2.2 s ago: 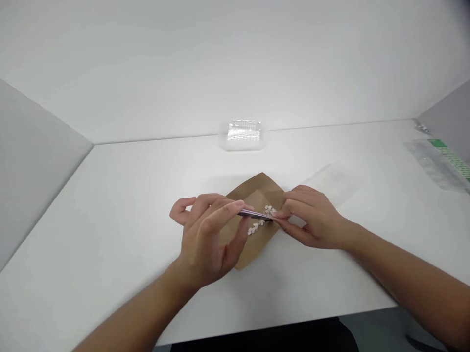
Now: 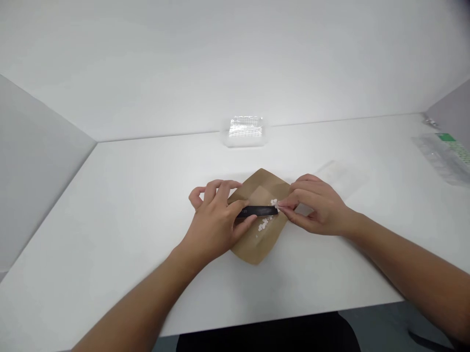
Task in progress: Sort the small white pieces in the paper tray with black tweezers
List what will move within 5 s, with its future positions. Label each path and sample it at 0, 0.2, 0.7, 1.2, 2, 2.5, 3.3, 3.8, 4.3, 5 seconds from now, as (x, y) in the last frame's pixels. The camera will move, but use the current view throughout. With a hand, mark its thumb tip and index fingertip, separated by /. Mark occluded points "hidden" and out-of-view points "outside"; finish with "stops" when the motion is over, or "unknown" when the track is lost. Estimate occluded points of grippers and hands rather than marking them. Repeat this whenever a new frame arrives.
black tweezers: (251, 210) (252, 210) (251, 210) (248, 195) (230, 186) (233, 187) (245, 203) (254, 202) (254, 204) (257, 200)
left hand: (251, 214)/(247, 208) (251, 215)/(246, 210) (251, 215)/(246, 208) (244, 201)/(245, 200) (229, 194)/(227, 198) (232, 198)/(231, 199) (245, 207)/(253, 196) (247, 210)/(264, 193) (248, 210)/(261, 197) (253, 208)/(262, 195)
right hand: (284, 207)/(285, 208) (285, 204)/(284, 204) (294, 188)/(298, 189) (304, 177)/(305, 175) (298, 183)/(290, 180) (295, 184)/(282, 184) (291, 192)/(285, 192) (290, 193)/(290, 197) (280, 199)/(283, 206) (280, 195)/(284, 205)

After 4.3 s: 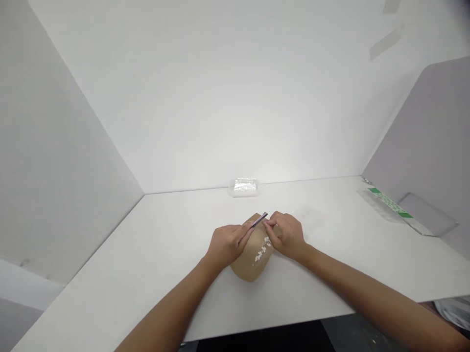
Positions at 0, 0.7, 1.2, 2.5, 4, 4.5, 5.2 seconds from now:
black tweezers: (252, 226) (254, 224) (255, 223) (256, 225) (248, 226) (249, 224) (241, 223)
left hand: (249, 230)/(256, 222) (251, 229)/(257, 221) (252, 230)/(256, 224) (251, 232)/(254, 222) (249, 228)/(250, 224) (248, 227)/(250, 224) (240, 225)/(242, 215)
right hand: (267, 223)/(270, 228) (267, 220)/(270, 226) (266, 219)/(270, 227) (275, 223)/(272, 222) (304, 197)/(301, 195) (307, 203)/(303, 202) (298, 184)/(296, 185)

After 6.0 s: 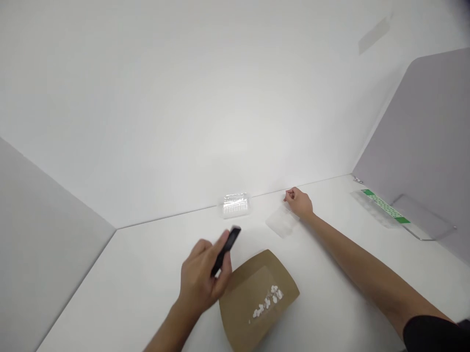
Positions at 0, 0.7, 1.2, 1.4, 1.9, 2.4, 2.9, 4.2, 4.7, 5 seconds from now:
black tweezers: (224, 253) (215, 256) (223, 262) (221, 260) (238, 264) stops
left hand: (225, 254)/(228, 231) (217, 256)/(217, 237) (225, 263)/(225, 243) (223, 261)/(222, 241) (234, 269)/(241, 251) (235, 269)/(247, 257) stops
right hand: (287, 193)/(287, 195) (284, 203)/(284, 205) (284, 208)/(284, 209) (284, 208)/(284, 210) (284, 205)/(285, 207) (284, 207)/(285, 210) (283, 205)/(288, 210) (291, 205)/(293, 210) (300, 201)/(301, 205) (300, 203)/(303, 207)

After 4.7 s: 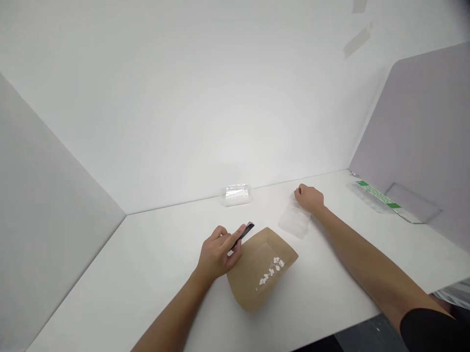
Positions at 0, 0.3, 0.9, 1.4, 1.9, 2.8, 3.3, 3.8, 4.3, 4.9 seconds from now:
black tweezers: (239, 239) (239, 237) (238, 237) (239, 237) (215, 222) (218, 229) (218, 230) (217, 231) (218, 220) (216, 218)
left hand: (236, 242)/(245, 226) (236, 242)/(244, 225) (236, 241)/(244, 225) (236, 240)/(245, 225) (216, 227)/(214, 215) (220, 231)/(213, 225) (219, 232)/(216, 226) (218, 232)/(217, 231) (217, 227)/(217, 218) (217, 226)/(220, 217)
right hand: (297, 190)/(299, 195) (298, 193)/(300, 197) (297, 193)/(299, 197) (297, 194)/(299, 197) (312, 179)/(310, 186) (304, 186)/(301, 187) (300, 190)/(295, 192) (300, 191)/(295, 193) stops

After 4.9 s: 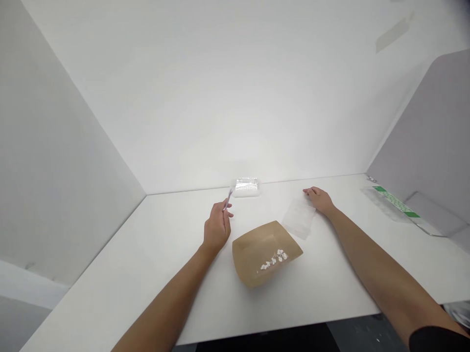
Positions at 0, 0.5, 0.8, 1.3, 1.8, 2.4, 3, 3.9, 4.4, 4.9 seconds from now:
black tweezers: (225, 203) (217, 207) (218, 210) (213, 209) (224, 210) (236, 215) (245, 220) stops
left hand: (226, 210)/(229, 203) (220, 212)/(224, 207) (224, 212)/(223, 215) (223, 210)/(222, 211) (229, 214)/(227, 215) (237, 218)/(237, 215) (247, 223)/(245, 218) (248, 224)/(252, 213) stops
right hand: (308, 191)/(305, 194) (309, 191)/(305, 194) (308, 191)/(305, 194) (309, 190)/(306, 195) (308, 190)/(305, 194) (291, 189)/(287, 191) (265, 215)/(273, 222) (265, 220)/(272, 228) stops

